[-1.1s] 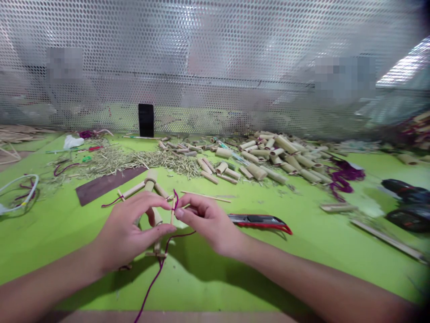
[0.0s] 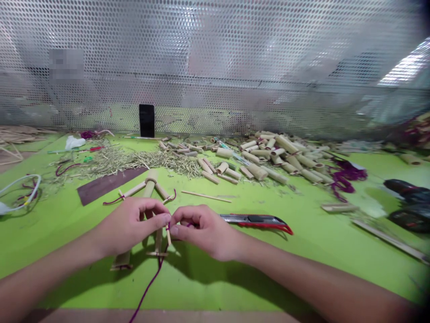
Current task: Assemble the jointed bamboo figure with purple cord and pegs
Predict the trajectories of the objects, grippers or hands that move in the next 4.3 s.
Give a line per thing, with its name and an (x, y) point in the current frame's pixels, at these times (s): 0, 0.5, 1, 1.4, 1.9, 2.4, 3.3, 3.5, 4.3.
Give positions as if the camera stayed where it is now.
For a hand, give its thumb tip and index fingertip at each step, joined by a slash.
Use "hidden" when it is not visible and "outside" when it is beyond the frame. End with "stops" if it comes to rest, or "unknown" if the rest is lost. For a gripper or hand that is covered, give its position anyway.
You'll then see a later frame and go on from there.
purple cord: (165, 251) (168, 248) (173, 246) (173, 246) (174, 248) (172, 252) (179, 250) (181, 250) (179, 239)
small bamboo peg: (169, 235) (168, 226) (169, 221) (170, 221) (177, 224) (170, 232) (171, 225) (170, 222) (170, 215)
left hand: (173, 215)/(171, 224) (172, 214)/(171, 222) (175, 211)/(159, 221) (170, 203)/(157, 216) (168, 216)/(156, 228) (162, 228)/(157, 237) (162, 225)/(151, 238) (163, 219)/(152, 236) (163, 203)/(166, 218)
right hand: (162, 234)/(170, 236) (163, 224)/(172, 232) (167, 222)/(173, 228) (171, 219)/(175, 227) (175, 223)/(179, 229) (178, 233)/(182, 241) (180, 226)/(183, 232) (176, 226)/(173, 219) (176, 207)/(177, 220)

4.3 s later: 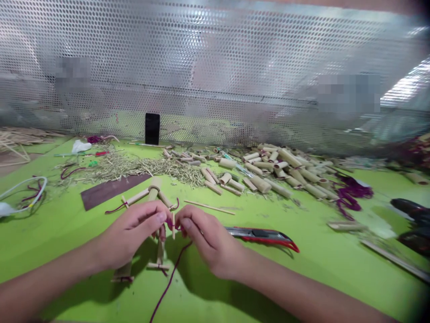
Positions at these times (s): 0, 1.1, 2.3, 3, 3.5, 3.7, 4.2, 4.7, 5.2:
purple cord: (182, 251) (185, 262) (179, 266) (176, 269) (174, 275) (174, 275) (169, 286) (175, 276) (177, 263)
small bamboo peg: (173, 225) (175, 226) (176, 239) (167, 252) (169, 265) (177, 243) (179, 255) (174, 241) (169, 218)
left hand: (168, 212)/(170, 228) (165, 220)/(155, 235) (165, 228)/(149, 241) (173, 219)/(167, 230) (171, 265)/(186, 243) (174, 264)/(184, 245) (172, 281)/(184, 262) (181, 262)/(174, 249) (180, 225)/(171, 226)
right hand: (180, 217)/(180, 231) (184, 225)/(183, 231) (182, 247)/(179, 245) (172, 248)/(170, 246) (178, 259)/(170, 256) (178, 258)/(171, 256) (181, 272)/(166, 267) (182, 258)/(174, 258) (179, 234)/(175, 235)

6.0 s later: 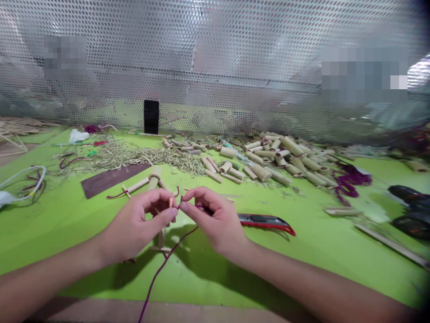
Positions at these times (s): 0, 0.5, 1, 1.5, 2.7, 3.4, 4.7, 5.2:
purple cord: (180, 240) (179, 238) (178, 237) (175, 238) (193, 238) (188, 242) (189, 236) (188, 230)
small bamboo peg: (171, 204) (170, 203) (169, 203) (168, 203) (175, 205) (178, 220) (186, 187) (198, 177)
left hand: (179, 209)/(176, 214) (178, 207)/(175, 212) (177, 207)/(175, 212) (174, 206)/(174, 212) (168, 204)/(167, 207) (174, 219)/(171, 230) (147, 161)/(146, 166) (167, 174)/(162, 166)
right hand: (178, 202)/(180, 205) (176, 207)/(171, 203) (174, 205)/(173, 208) (173, 208)/(173, 217) (182, 199)/(183, 209) (183, 206)/(182, 214) (185, 188)/(191, 209) (205, 175)/(211, 196)

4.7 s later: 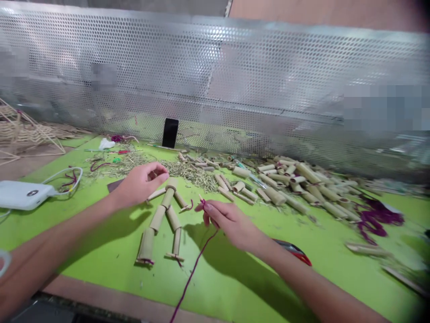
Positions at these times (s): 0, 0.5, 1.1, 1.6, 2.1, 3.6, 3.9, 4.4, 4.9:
purple cord: (203, 249) (202, 243) (206, 249) (202, 252) (202, 252) (192, 204) (189, 200) (192, 204) (195, 209)
small bamboo peg: (202, 202) (214, 194) (209, 213) hidden hidden (174, 190) (173, 186) (174, 186) (177, 189)
short wide bamboo tube: (172, 183) (172, 184) (197, 208) (203, 220) (212, 223) (178, 184) stops
left hand: (170, 174)/(166, 178) (182, 187)/(178, 179) (196, 217)/(206, 201) (204, 232)/(213, 215) (199, 213)/(192, 223) (174, 186)/(173, 190) (173, 183)/(167, 188) (168, 212)/(166, 199) (160, 213)/(171, 210)
right hand: (202, 202)/(205, 223) (221, 193)/(225, 213) (211, 216)/(223, 231) (202, 223)/(203, 221) (205, 230)/(203, 224) (182, 177)/(183, 181) (172, 179)/(172, 184) (179, 178)/(177, 180) (179, 182)/(178, 184)

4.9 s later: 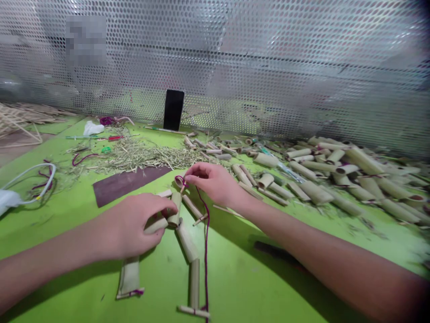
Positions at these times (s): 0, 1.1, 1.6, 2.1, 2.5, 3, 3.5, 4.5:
purple cord: (208, 215) (212, 226) (212, 230) (217, 239) (223, 245) (222, 253) (220, 261) (257, 297)
jointed bamboo figure: (174, 213) (176, 221) (176, 221) (183, 225) (184, 224) (184, 226) (187, 238) (179, 219)
left hand: (160, 225)/(175, 219) (165, 234)/(179, 231) (170, 229)/(179, 230) (182, 255)/(173, 253) (185, 248)/(183, 250) (186, 251)/(183, 255) (190, 251)/(185, 249) (166, 232)/(178, 232)
right hand: (185, 178)/(184, 180) (176, 200)/(196, 202) (173, 206)/(190, 201) (174, 207)/(193, 202) (170, 210)/(193, 204) (171, 213)/(192, 210) (172, 212)/(187, 215) (198, 241)/(206, 246)

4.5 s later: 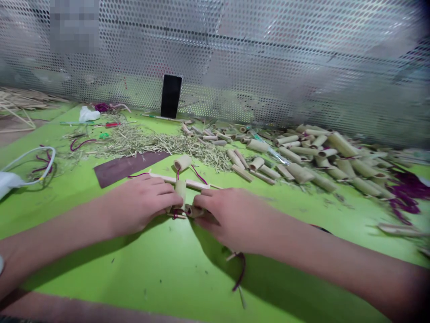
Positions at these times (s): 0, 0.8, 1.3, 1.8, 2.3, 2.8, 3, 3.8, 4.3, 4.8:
purple cord: (242, 265) (242, 265) (242, 265) (242, 265) (242, 265) (242, 265) (221, 213) (219, 197) (216, 165) (219, 157)
jointed bamboo figure: (180, 196) (179, 192) (179, 189) (179, 188) (178, 188) (177, 185) (177, 189) (177, 189) (176, 193) (177, 195)
short wide bamboo tube: (182, 163) (182, 163) (182, 163) (182, 163) (182, 163) (182, 163) (182, 163) (181, 161) (178, 169) (180, 173)
left hand: (169, 207)/(180, 207) (179, 211)/(180, 210) (181, 209)/(178, 211) (179, 208)/(177, 208) (178, 205)/(179, 203) (181, 207)/(179, 204) (172, 182)/(173, 180) (189, 161)/(181, 162) (190, 167)/(177, 168) (190, 167)/(177, 168)
right hand: (198, 214)/(204, 219) (196, 215)/(197, 216) (191, 218)/(199, 216) (189, 217)/(198, 214) (188, 215)/(198, 214) (185, 212)/(190, 210) (198, 172)/(204, 181) (195, 147)/(194, 150) (201, 140)/(213, 143) (209, 140)/(211, 141)

